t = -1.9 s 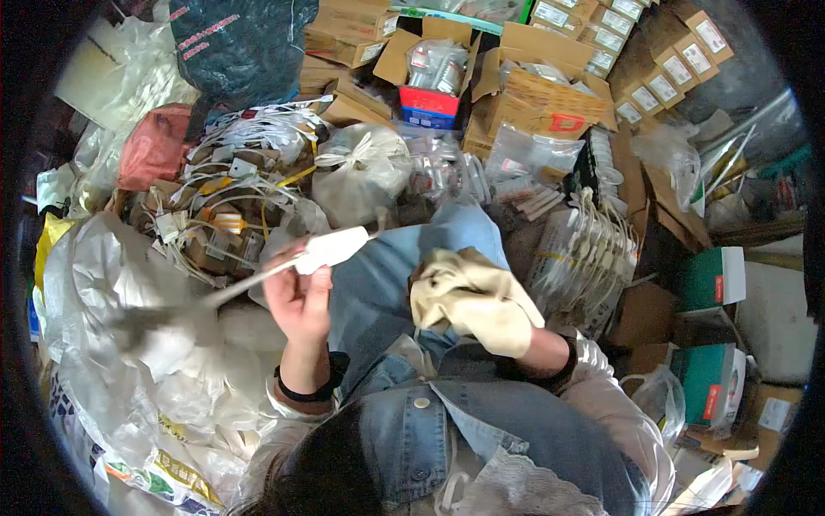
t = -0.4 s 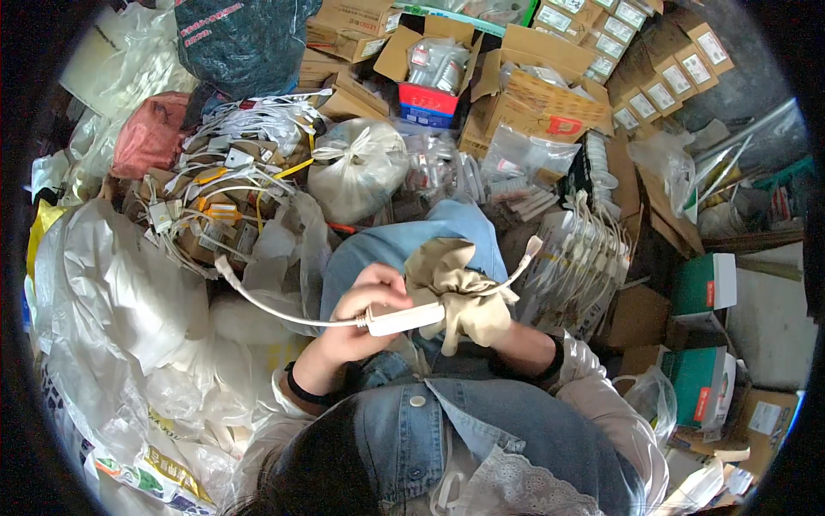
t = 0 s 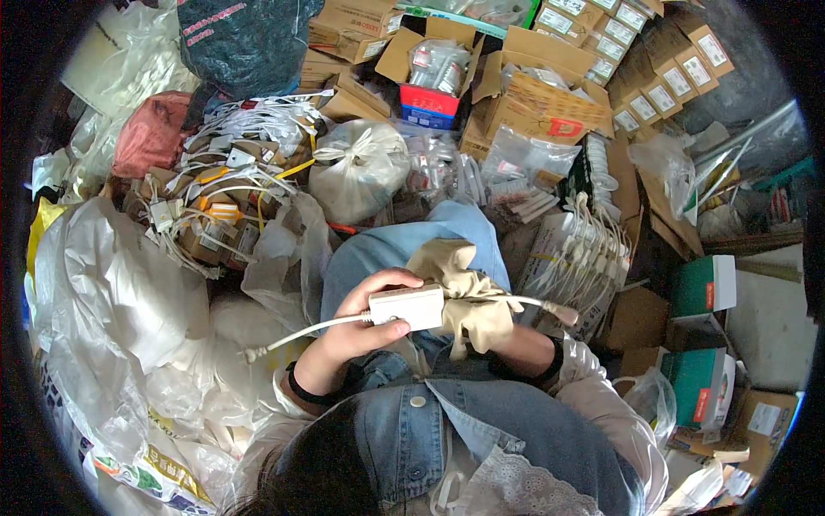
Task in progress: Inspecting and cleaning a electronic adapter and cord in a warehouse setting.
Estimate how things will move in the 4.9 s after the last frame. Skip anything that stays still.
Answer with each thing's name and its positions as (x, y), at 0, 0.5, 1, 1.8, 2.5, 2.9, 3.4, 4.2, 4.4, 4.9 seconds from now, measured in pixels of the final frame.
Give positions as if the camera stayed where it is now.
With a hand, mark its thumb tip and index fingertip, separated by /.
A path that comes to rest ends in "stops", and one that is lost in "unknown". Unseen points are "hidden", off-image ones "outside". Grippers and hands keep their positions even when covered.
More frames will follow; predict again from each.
white adapter with cords: (406, 308) (400, 305) (406, 301) (421, 309) (421, 303) (422, 323) (383, 353) (366, 334) (365, 338) (376, 356)
beige cleaning cloth: (464, 297) (460, 293) (465, 290) (466, 295) (478, 298) (479, 309) (492, 343) (489, 333) (491, 316) (518, 337)
left hand: (412, 332)/(417, 284) (399, 319)/(405, 277) (402, 310)/(415, 274) (427, 335)/(429, 286) (425, 328)/(420, 286) (427, 342)/(412, 309) (388, 366)/(376, 349) (345, 335)/(367, 328) (362, 354)/(357, 322) (363, 363)/(356, 325)
right hand: (442, 325)/(433, 306) (438, 319)/(431, 304) (440, 314)/(434, 304) (431, 318)/(432, 314) (443, 313)/(440, 298) (449, 315)/(445, 298) (450, 338)/(446, 316) (476, 331)/(472, 305) (476, 308)/(476, 290) (529, 328)/(496, 314)

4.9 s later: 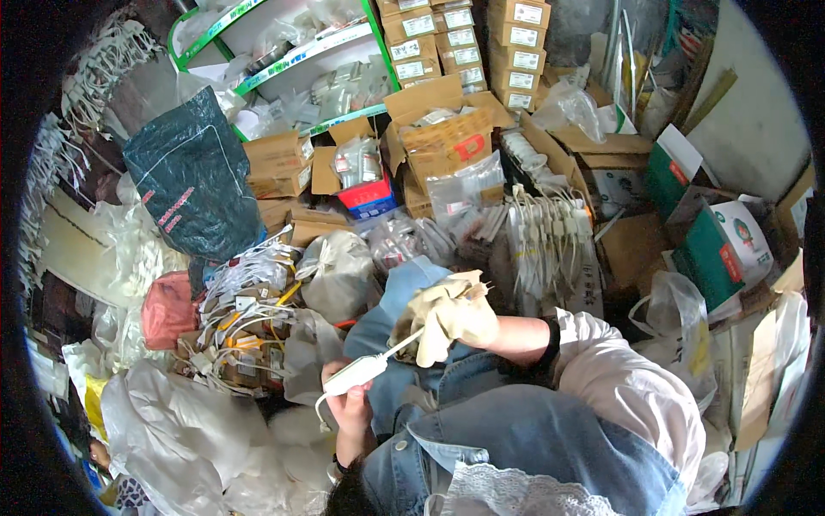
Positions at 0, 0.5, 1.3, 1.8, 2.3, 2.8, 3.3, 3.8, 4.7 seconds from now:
white adapter with cords: (356, 375) (365, 386) (365, 388) (372, 379) (378, 383) (369, 379) (360, 377) (355, 369) (386, 365)
beige cleaning cloth: (447, 316) (446, 315) (447, 328) (447, 329) (432, 353) (438, 342) (436, 333) (430, 331) (429, 335)
left hand: (357, 389)/(348, 368) (378, 399)/(354, 373) (359, 401)/(362, 377) (365, 389)/(365, 363) (372, 392)/(373, 369) (357, 390)/(366, 365) (347, 388)/(357, 363) (344, 374)/(363, 359) (376, 370)/(382, 358)
right hand: (445, 303)/(424, 309) (440, 315)/(435, 327) (443, 333)/(435, 338) (416, 389)/(433, 370) (423, 391)/(413, 399) (422, 350)/(435, 356) (431, 331)/(417, 326) (443, 287)/(424, 301) (413, 364)/(424, 365)

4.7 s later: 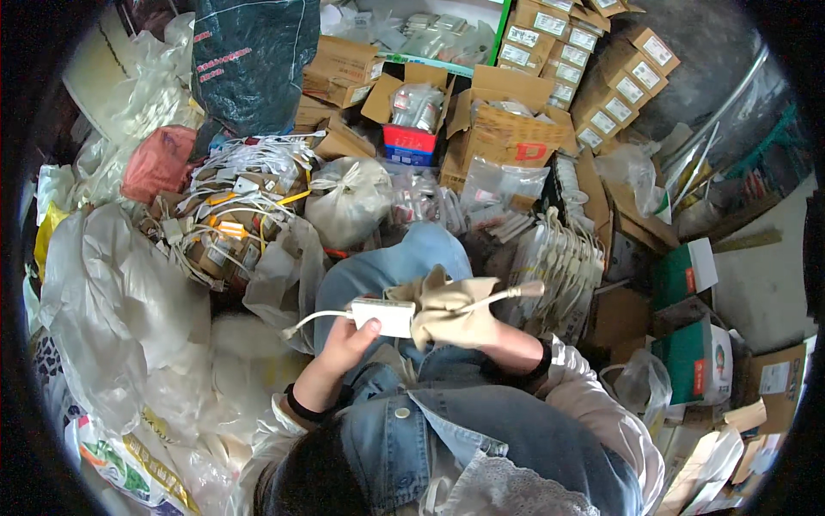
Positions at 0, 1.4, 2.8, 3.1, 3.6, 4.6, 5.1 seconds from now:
white adapter with cords: (383, 317) (397, 301) (395, 313) (397, 315) (403, 321) stops
beige cleaning cloth: (450, 310) (439, 302) (432, 323) (437, 312) (441, 313) (438, 319) (437, 308)
left hand: (373, 319)/(380, 309) (395, 314)/(384, 300) (395, 342)/(391, 290) (395, 345)/(393, 294) (404, 353)/(400, 301) (399, 357)/(398, 308) (401, 349)/(408, 316)
right hand: (422, 331)/(431, 336) (423, 314)/(414, 297) (422, 314)/(409, 287) (427, 315)/(409, 287) (432, 317)/(413, 295) (433, 314)/(410, 302) (429, 304)/(415, 296)

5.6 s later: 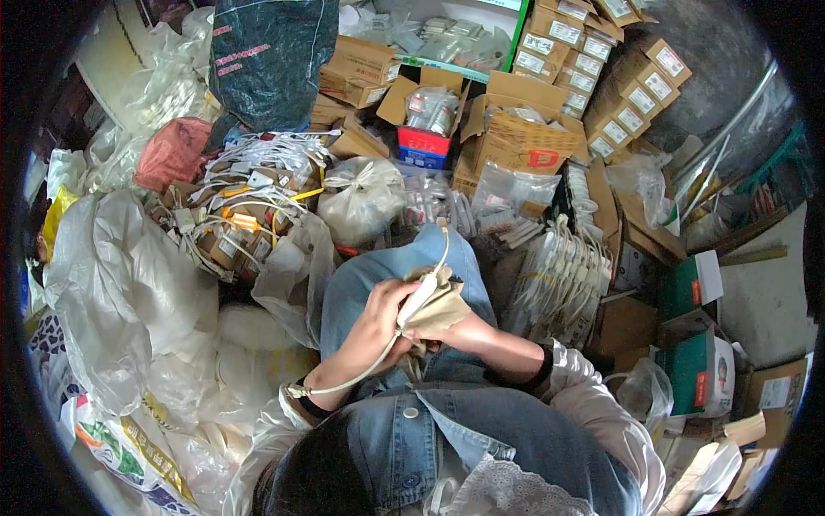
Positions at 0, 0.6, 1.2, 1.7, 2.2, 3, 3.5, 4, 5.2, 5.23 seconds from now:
white adapter with cords: (418, 299) (410, 311) (421, 306) (419, 301) (428, 292) (428, 282) (381, 262) (436, 283) (375, 320) (378, 319)
beige cleaning cloth: (437, 306) (440, 307) (437, 307) (442, 305) (453, 298) (454, 288) (438, 294) (448, 314) (437, 306) (437, 307)
left hand: (419, 332)/(417, 287) (407, 326)/(417, 293) (412, 327)/(415, 303) (414, 322)/(410, 286) (397, 299)/(412, 280) (410, 313)/(403, 276) (370, 297)/(355, 264) (410, 313)/(409, 279) (358, 273)/(378, 288) (365, 274)/(382, 291)
right hand: (408, 333)/(407, 299) (437, 291)/(418, 294) (414, 313)/(410, 300) (449, 282)/(429, 281) (458, 272)/(441, 270) (425, 299)/(438, 258) (423, 291)/(417, 287) (415, 300)/(421, 284) (420, 309)/(415, 299) (417, 313)/(411, 303)

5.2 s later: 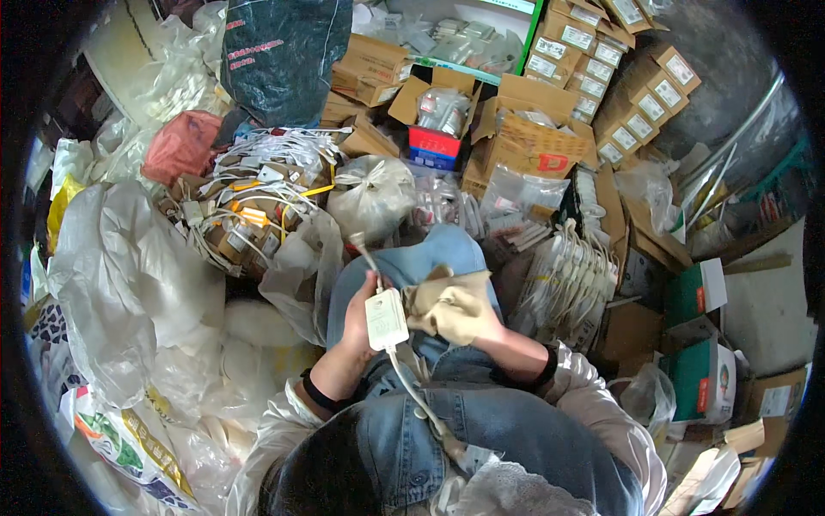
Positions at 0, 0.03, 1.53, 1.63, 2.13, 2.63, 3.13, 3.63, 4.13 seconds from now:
white adapter with cords: (385, 319) (388, 317) (446, 268) (436, 277) (422, 285) (423, 287) (422, 289) stops
beige cleaning cloth: (449, 306) (448, 307) (453, 288) (450, 290) (440, 303) (437, 305) (440, 305) (441, 305) (436, 318)
left hand: (369, 271)/(389, 287) (376, 272)/(393, 290) (413, 305)/(420, 276) (420, 311)/(420, 270) (401, 298)/(416, 270) (406, 304)/(422, 274) (409, 311)/(419, 276) (409, 311)/(419, 280) (408, 301)/(415, 276)
right hand: (432, 308)/(426, 298) (428, 312)/(421, 303) (459, 276)/(447, 271) (454, 280)/(441, 279) (433, 304)/(429, 288) (442, 296)/(435, 287) (437, 301)/(436, 285) (448, 289)/(441, 287) (425, 306)/(429, 287)

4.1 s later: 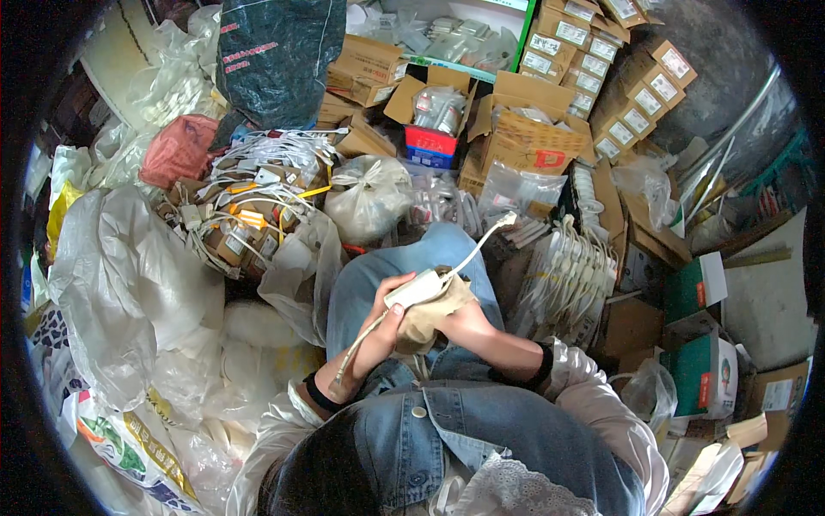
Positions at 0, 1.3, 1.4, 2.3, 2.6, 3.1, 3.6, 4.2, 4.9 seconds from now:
white adapter with cords: (414, 290) (404, 272) (399, 270) (377, 258) (404, 245) (607, 203) (635, 271) (617, 273) (614, 284)
beige cleaning cloth: (433, 316) (439, 285) (435, 288) (395, 284) (408, 279) (415, 276) (420, 274) stops
left hand: (404, 300)/(412, 274) (390, 285)/(398, 258) (379, 278)/(393, 259) (365, 265)/(361, 247) (389, 274)/(398, 248) (377, 283)/(382, 254) (381, 280)/(391, 255) (391, 287)/(401, 264) (392, 291)/(401, 266)
right hand: (422, 304)/(426, 286) (435, 279)/(429, 260) (437, 290)/(423, 274) (419, 298)/(419, 288) (408, 252)/(386, 267) (606, 205)/(596, 207) (626, 273)/(639, 282) (607, 278)/(628, 278) (605, 286)/(624, 291)

